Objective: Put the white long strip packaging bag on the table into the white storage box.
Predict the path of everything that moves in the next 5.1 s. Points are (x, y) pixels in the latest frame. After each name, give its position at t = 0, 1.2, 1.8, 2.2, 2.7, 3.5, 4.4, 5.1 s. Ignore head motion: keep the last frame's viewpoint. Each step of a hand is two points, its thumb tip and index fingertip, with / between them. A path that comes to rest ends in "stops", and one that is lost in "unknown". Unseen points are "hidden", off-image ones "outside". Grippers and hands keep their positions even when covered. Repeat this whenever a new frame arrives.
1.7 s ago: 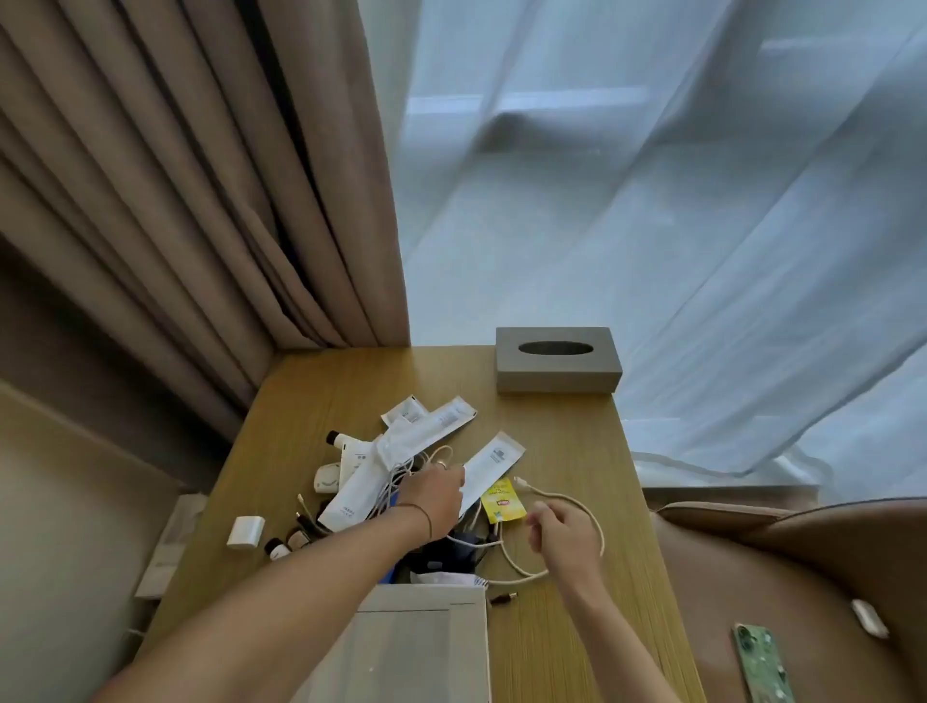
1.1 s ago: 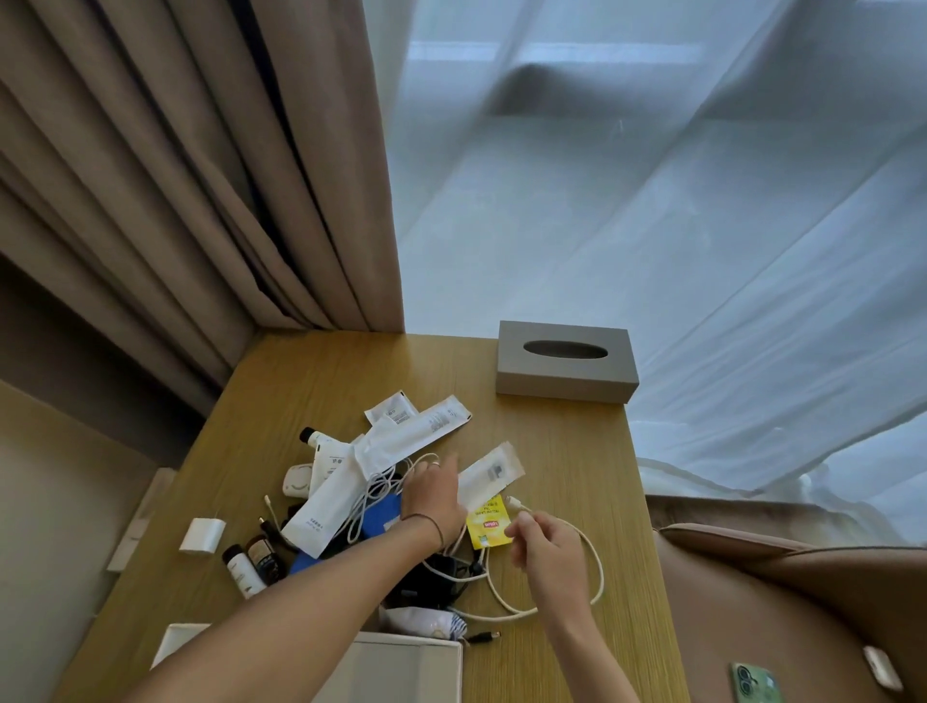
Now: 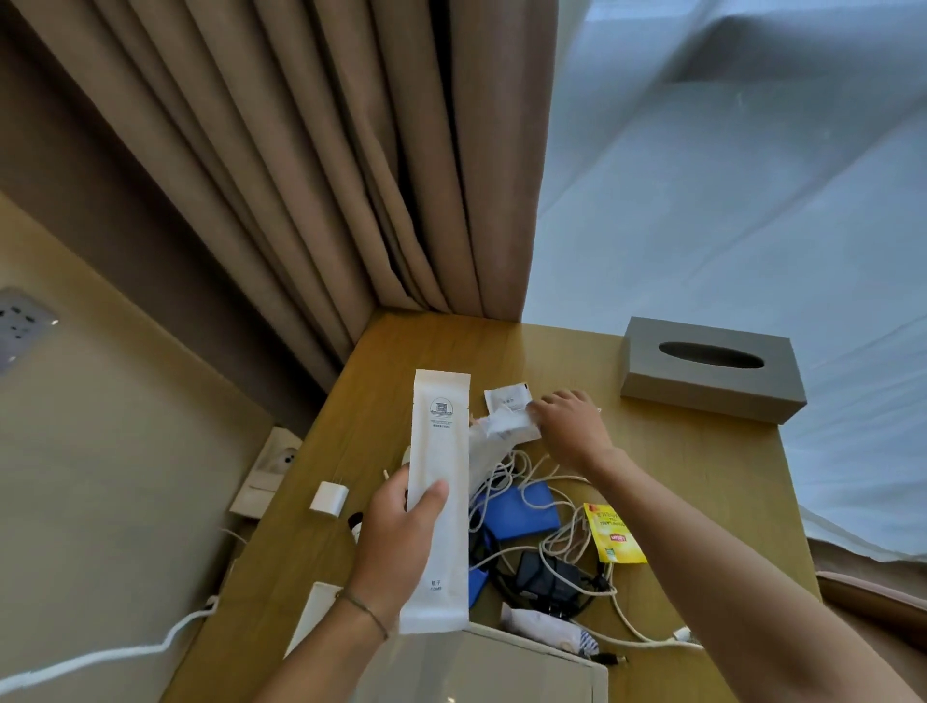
long white packet: (439, 500) (349, 611) (347, 651) outside outside outside stops
long white packet: (490, 439) outside outside outside outside stops
long white packet: (454, 483) (454, 483) (454, 483) (454, 483) (454, 483) (454, 483) (459, 480) (480, 419)
left hand: (441, 477)/(444, 470) (280, 636)/(290, 627) (266, 680)/(279, 653) outside outside outside (384, 579)/(400, 576) (394, 490)/(407, 485)
right hand: (540, 421)/(531, 409) outside/(409, 702) outside outside outside (499, 675)/outside (459, 504)/(436, 469) (487, 408)/(487, 400)

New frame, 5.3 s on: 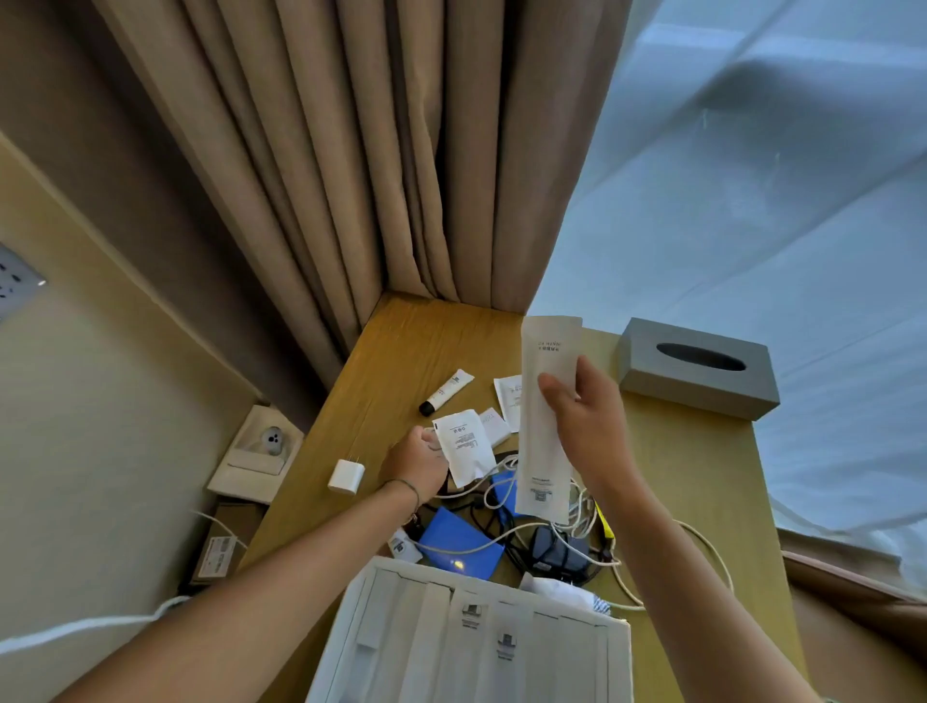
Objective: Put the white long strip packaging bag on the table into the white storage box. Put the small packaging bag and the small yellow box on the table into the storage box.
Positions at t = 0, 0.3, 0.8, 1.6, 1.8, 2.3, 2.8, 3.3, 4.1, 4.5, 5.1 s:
long white packet: (546, 420) (547, 479) (567, 512) (554, 702) outside outside outside outside stops
small white sachet: (463, 445) (468, 446) (464, 441) (426, 530) (416, 580) (405, 644) (415, 666) outside stops
left hand: (441, 452)/(438, 445) (481, 439)/(436, 415) (471, 436)/(455, 415) (435, 524)/(412, 481) (424, 571)/(405, 524) (398, 642)/(398, 589) (393, 675)/(414, 616) outside/(485, 702) outside/(489, 676) (476, 600)/(502, 566) (467, 462)/(491, 444)
right hand: (545, 375)/(535, 364) (550, 423)/(541, 408) (563, 464)/(564, 441) (545, 643)/(545, 642) (541, 671)/(535, 680) (548, 672)/(543, 635) (522, 690)/(517, 676) (518, 668)/(514, 644) (513, 671)/(503, 651) (534, 550)/(525, 558) (544, 420)/(532, 416)

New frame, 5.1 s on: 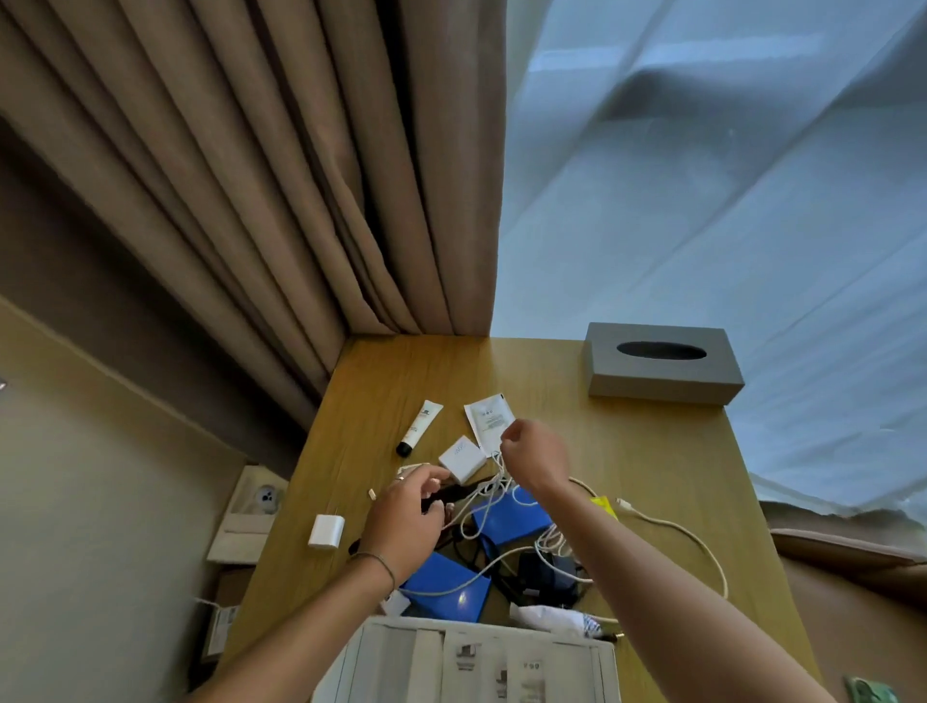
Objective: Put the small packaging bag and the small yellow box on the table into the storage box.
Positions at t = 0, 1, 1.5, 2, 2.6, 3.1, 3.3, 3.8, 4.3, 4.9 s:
small white sachet: (491, 422) (566, 410) (657, 483) (676, 522) (610, 563) outside outside (476, 687) outside (466, 690)
yellow tea bag packet: (603, 509) (603, 509) (603, 525) (592, 505) (546, 520) (412, 585) (385, 611) (371, 668) (403, 693) outside
left hand: (434, 499)/(454, 478) (523, 491)/(536, 473) (607, 511)/(594, 488) (596, 513)/(596, 478) (547, 525)/(542, 495) (403, 591)/(404, 558) (374, 614)/(376, 586) (361, 664)/(366, 634) (391, 678)/(400, 652) outside
right hand: (510, 442)/(500, 439) (562, 409)/(561, 397) (653, 480)/(662, 466) (672, 519)/(685, 504) (613, 584)/(617, 551) outside outside (488, 698)/outside (488, 693)/outside outside

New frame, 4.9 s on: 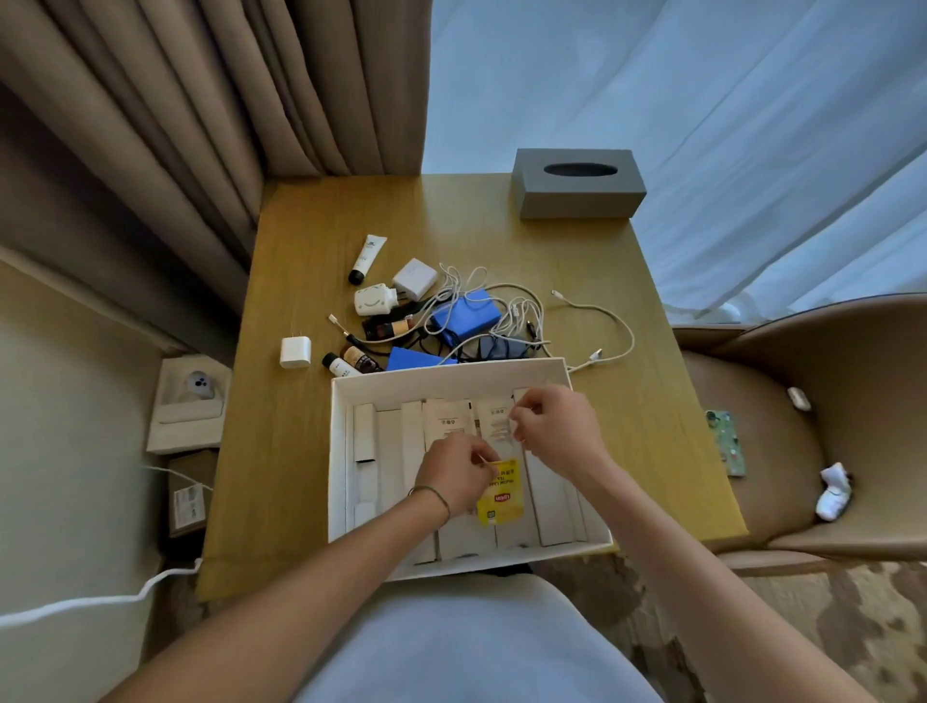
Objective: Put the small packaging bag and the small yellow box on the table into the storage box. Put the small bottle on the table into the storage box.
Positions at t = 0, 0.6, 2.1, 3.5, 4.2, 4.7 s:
yellow tea bag packet: (500, 491) (514, 520) hidden (518, 521) stops
small brown bottle: (394, 328) (394, 328) (385, 329) (402, 310) (377, 374) (391, 508)
small brown bottle: (361, 359) (361, 359) (361, 359) (369, 372) (324, 325) (302, 408)
left hand: (494, 465)/(502, 462) (504, 486)/(512, 479) (331, 340)/(347, 341) (350, 365)/(365, 350) (332, 334)/(322, 295) (315, 408)/(303, 373)
right hand: (521, 410)/(512, 423) (531, 406)/(523, 397) (409, 313)/(404, 315) (395, 318)/(400, 309) (368, 384)/(363, 336) (388, 509)/(377, 481)

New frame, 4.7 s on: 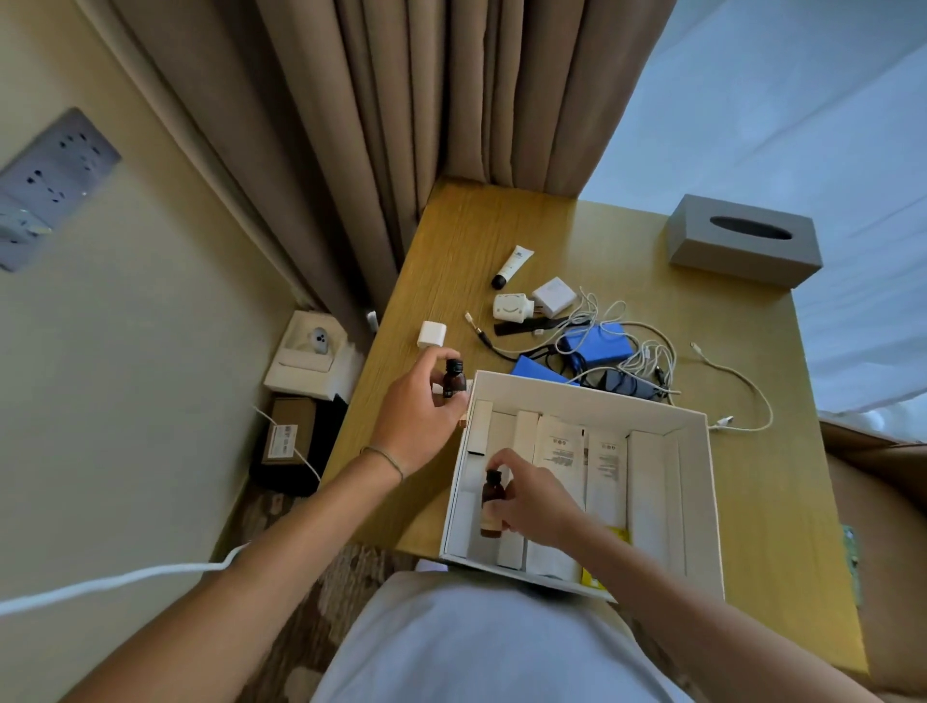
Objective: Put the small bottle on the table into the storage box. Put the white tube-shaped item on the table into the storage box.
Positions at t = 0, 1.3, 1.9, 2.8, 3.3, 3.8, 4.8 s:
small brown bottle: (492, 504) (481, 532) stops
small brown bottle: (455, 388) (515, 493) (490, 533) (495, 537) (495, 529) stops
white tube with black cap: (461, 383) (461, 383) (461, 383) (461, 383) (461, 383) (461, 383) (453, 323)
left hand: (465, 391)/(464, 358) (526, 479)/(531, 454) (514, 520)/(506, 488) (516, 510)/(497, 489) (537, 409)/(526, 412) (447, 335)/(464, 339) (457, 342)/(448, 330)
right hand: (491, 504)/(487, 475) (557, 479)/(540, 468) (562, 484)/(545, 475) (558, 479)/(538, 474) (561, 404)/(540, 398) (563, 332)/(542, 333) (516, 266)/(511, 261)

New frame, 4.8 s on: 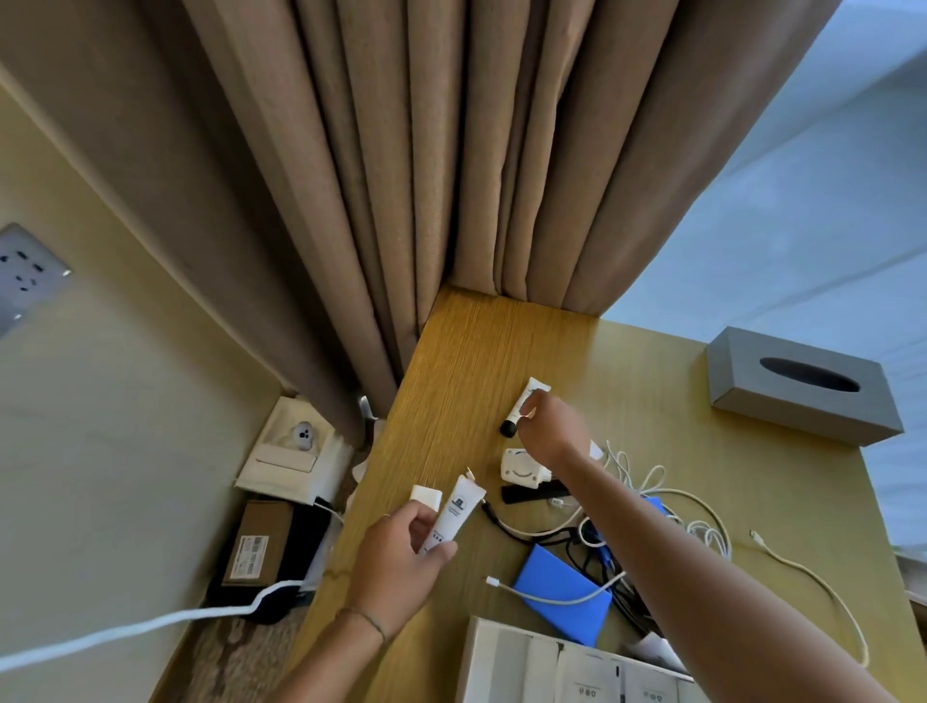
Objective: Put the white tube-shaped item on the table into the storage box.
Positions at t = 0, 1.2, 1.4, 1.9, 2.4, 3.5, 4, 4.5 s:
white tube with black cap: (524, 406) (535, 495) (524, 605) outside outside outside outside hidden
white tube with black cap: (450, 517) (431, 564) (435, 590) (436, 642) (402, 697) outside outside outside
left hand: (455, 544)/(444, 528) (463, 580)/(433, 534) (470, 606)/(440, 556) (463, 647)/(437, 583) (427, 698)/(413, 640) outside outside outside
right hand: (531, 421)/(525, 411) (530, 527)/(566, 563) (517, 653)/(567, 695) outside outside outside outside outside

